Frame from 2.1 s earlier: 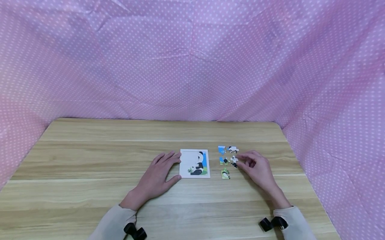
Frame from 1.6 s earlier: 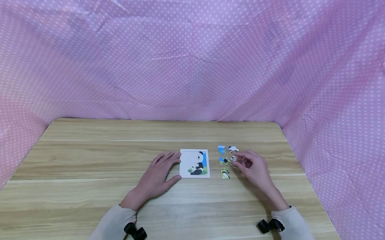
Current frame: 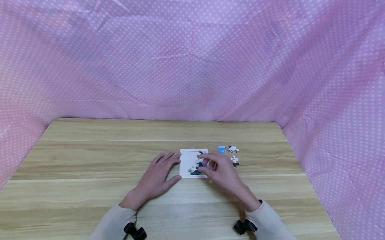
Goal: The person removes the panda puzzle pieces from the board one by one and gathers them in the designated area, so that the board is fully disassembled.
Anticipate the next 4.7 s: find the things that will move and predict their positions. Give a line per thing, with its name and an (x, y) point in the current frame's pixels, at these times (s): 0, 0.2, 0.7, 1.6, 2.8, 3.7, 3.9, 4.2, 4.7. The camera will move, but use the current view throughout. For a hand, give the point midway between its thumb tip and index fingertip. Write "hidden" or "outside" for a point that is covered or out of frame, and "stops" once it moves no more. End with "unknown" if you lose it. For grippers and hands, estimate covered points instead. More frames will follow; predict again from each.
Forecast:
right hand: (196, 165) (195, 167) (194, 171) (195, 174) (198, 171) (197, 170) (197, 170) (198, 170) (204, 171)

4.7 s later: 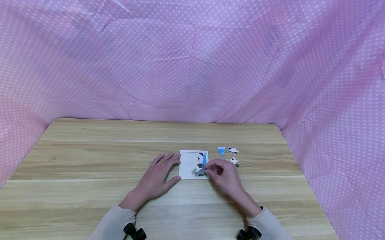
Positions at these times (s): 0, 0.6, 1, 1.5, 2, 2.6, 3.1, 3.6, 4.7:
puzzle piece with panda leg and green bamboo leaves: (199, 171) (210, 171) (215, 171) (222, 172) (231, 175) (236, 175) stops
right hand: (204, 172) (216, 172) (220, 173) (227, 175) (235, 177) (241, 178) stops

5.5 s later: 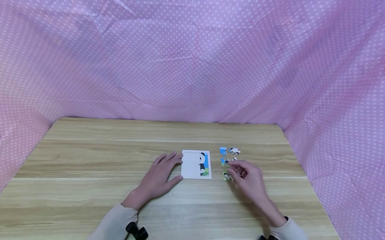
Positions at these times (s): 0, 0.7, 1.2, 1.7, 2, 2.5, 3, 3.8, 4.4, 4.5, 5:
right hand: (227, 170) (214, 165) (206, 161) (203, 160) stops

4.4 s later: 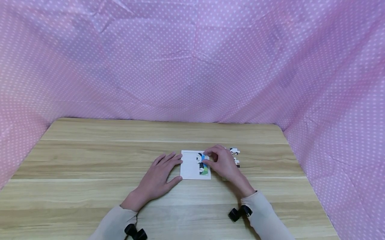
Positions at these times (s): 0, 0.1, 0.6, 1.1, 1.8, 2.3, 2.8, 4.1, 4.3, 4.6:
corner puzzle piece with panda ear and blue sky: (202, 157) (201, 157) (201, 158) (202, 158) (211, 155) (227, 152) (238, 151) (246, 152) stops
right hand: (202, 159) (202, 159) (202, 159) (203, 159) (213, 156) (229, 153) (241, 152) (250, 154) stops

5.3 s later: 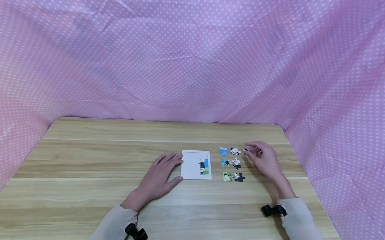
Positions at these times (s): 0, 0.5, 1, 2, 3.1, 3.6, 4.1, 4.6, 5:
right hand: (246, 150) (236, 153) (228, 155) (211, 161) (203, 167) stops

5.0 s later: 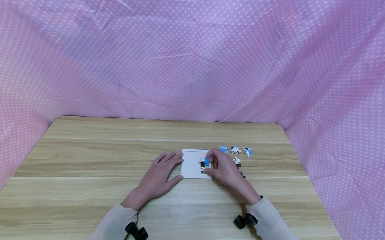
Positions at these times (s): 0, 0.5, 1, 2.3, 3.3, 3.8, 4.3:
edge puzzle piece with black panda arm and blue sky: (205, 163) (204, 163) (204, 161) (206, 159) (226, 159) (238, 160) (247, 162)
right hand: (204, 166) (204, 164) (205, 164) (208, 160) (229, 161) (241, 162) (250, 163)

